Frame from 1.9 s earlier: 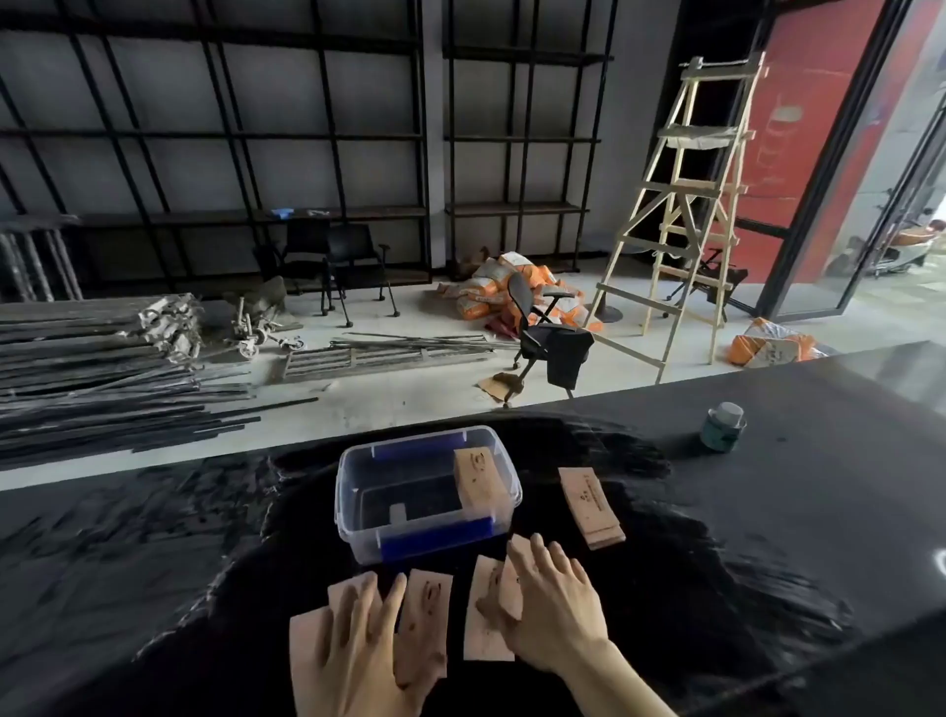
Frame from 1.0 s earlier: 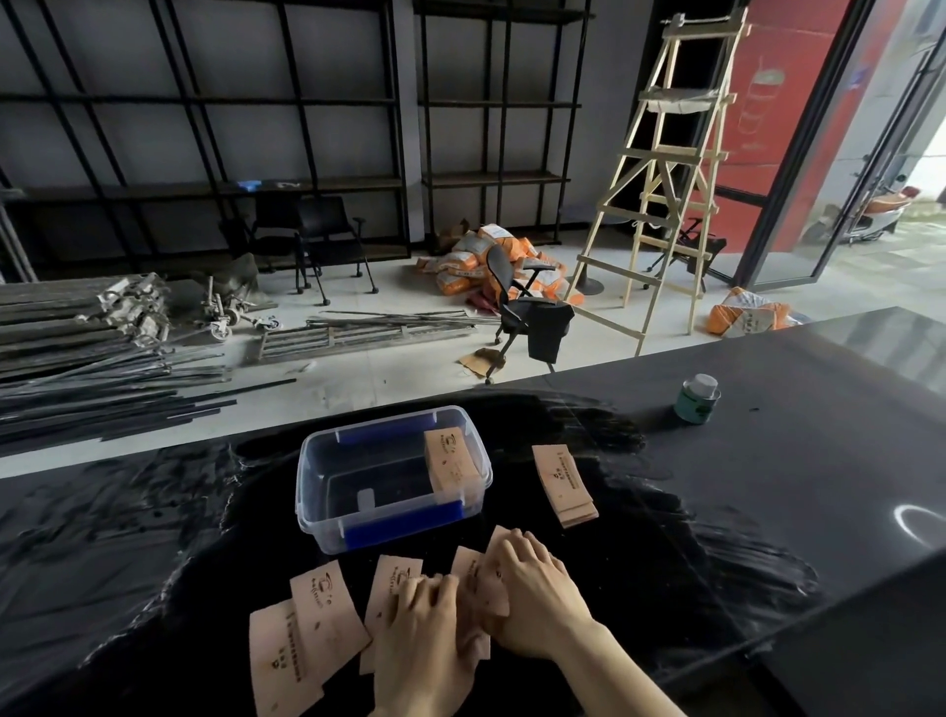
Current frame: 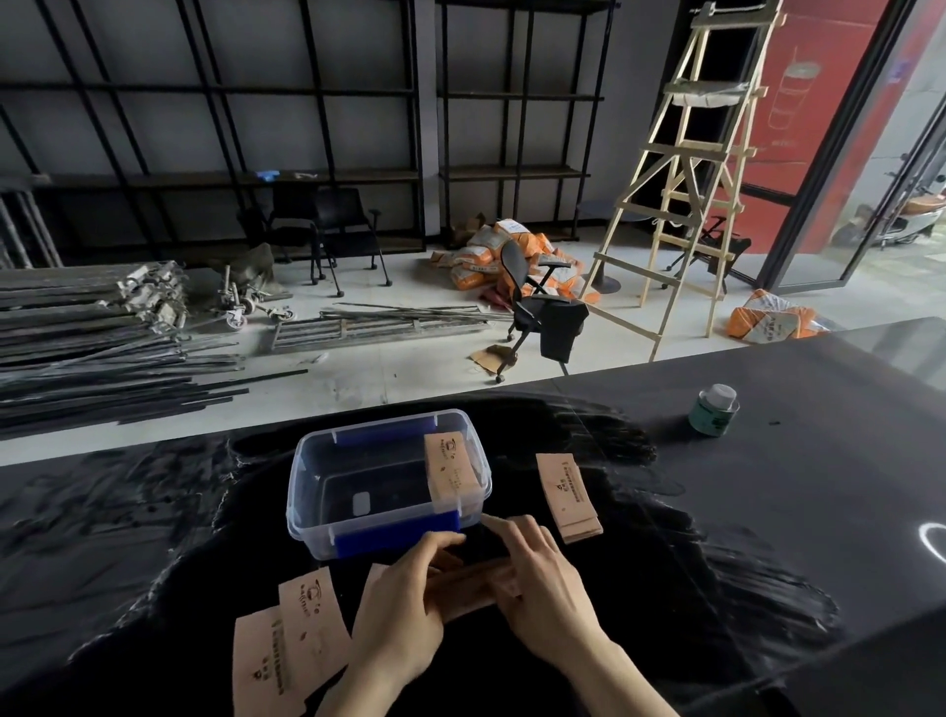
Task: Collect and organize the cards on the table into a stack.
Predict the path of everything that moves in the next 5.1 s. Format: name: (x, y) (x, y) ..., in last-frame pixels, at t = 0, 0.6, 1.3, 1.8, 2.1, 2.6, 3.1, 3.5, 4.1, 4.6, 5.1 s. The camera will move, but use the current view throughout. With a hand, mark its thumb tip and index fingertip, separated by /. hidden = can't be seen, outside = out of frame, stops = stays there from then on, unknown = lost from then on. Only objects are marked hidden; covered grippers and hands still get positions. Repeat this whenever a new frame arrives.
stack of tan printed cards: (470, 587) (451, 589) (435, 588) (416, 594) (408, 596) (397, 593) (392, 595) (397, 602) (428, 591) (501, 550) (573, 491)
tan printed card: (265, 664) (265, 664) (238, 668) (245, 665) (245, 665) (245, 665) (278, 660) hidden hidden hidden hidden
tan printed card: (315, 625) (315, 625) (311, 593) (332, 596) (356, 601) hidden hidden hidden hidden hidden hidden
tan printed card: (371, 599) (402, 631) hidden hidden hidden hidden hidden hidden hidden hidden hidden
left hand: (449, 602)/(470, 543) (415, 621)/(392, 564) (348, 593)/(310, 571) (346, 613)/(343, 560) (375, 599)/(366, 588) (329, 606)/(341, 570) (300, 640)/(271, 597) (350, 594)/(380, 567) (416, 603)/(417, 575) (499, 568)/(487, 551) (568, 479)/(543, 482)
right hand: (499, 587)/(483, 520) (482, 575)/(468, 563) (468, 574)/(454, 557) (449, 576)/(436, 563) (442, 575)/(429, 564) (432, 574)/(420, 562) (429, 575)/(421, 566) (425, 588)/(409, 570) (445, 590)/(442, 571) (509, 556)/(519, 508) (579, 486)/(582, 466)

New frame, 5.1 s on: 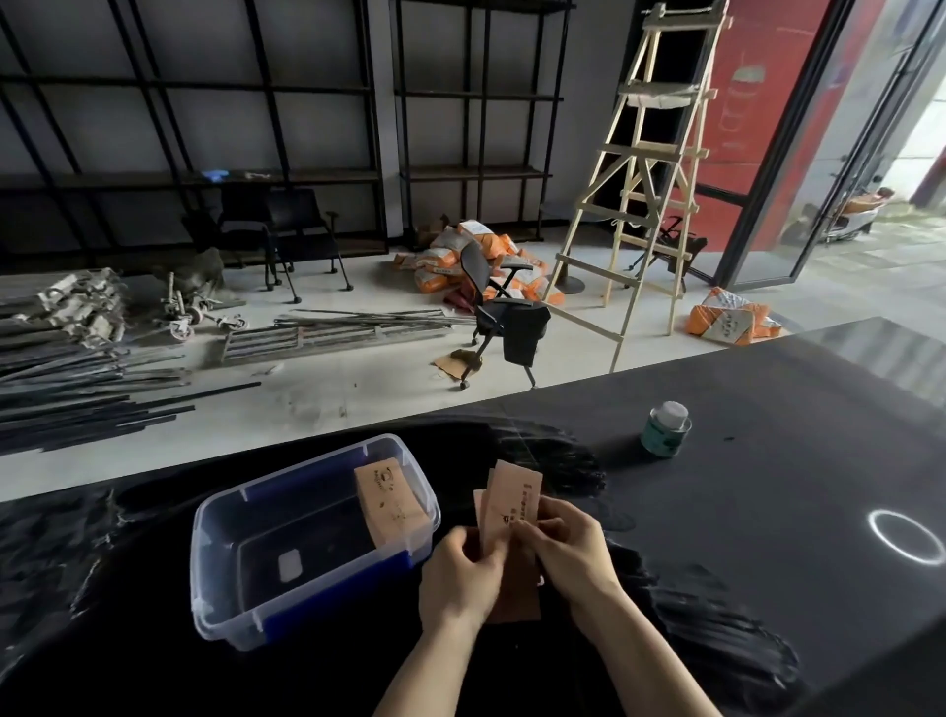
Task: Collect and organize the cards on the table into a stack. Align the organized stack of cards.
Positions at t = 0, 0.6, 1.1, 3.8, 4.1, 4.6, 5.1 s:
stack of tan printed cards: (508, 540) (509, 531) (530, 542) hidden (370, 643) (314, 690) (308, 693)
left hand: (500, 528)/(476, 529) (504, 515)/(469, 528) (528, 554)/(506, 517) unknown
right hand: (515, 533)/(518, 510) (515, 517)/(516, 519) (536, 558)/(536, 526) unknown

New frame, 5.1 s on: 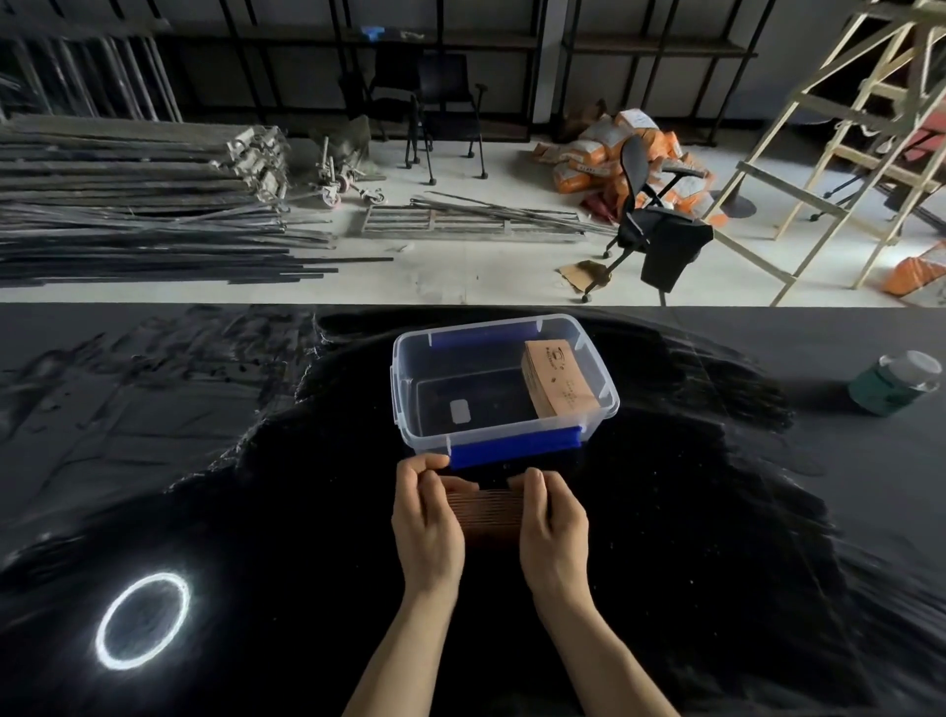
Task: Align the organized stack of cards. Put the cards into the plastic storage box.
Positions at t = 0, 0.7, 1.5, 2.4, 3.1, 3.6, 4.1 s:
clear plastic storage box with blue latches: (503, 389) (503, 389) (503, 389) (503, 389) (492, 395) (472, 442) (469, 443)
stack of tan printed cards: (486, 514) (490, 508) (504, 506) (497, 438) (443, 401) (476, 437) (502, 444)
left hand: (427, 472)/(447, 463) (422, 483)/(447, 481) (498, 526)/(515, 470) (493, 442)/(480, 417) (452, 396)/(439, 383) (477, 436)/(452, 424) (502, 438)/(469, 424)
right hand: (534, 472)/(511, 486) (542, 461)/(518, 488) (545, 452)/(518, 476) (506, 424)/(501, 400) (554, 369)/(589, 332) (547, 427)/(594, 383) (547, 430)/(594, 385)

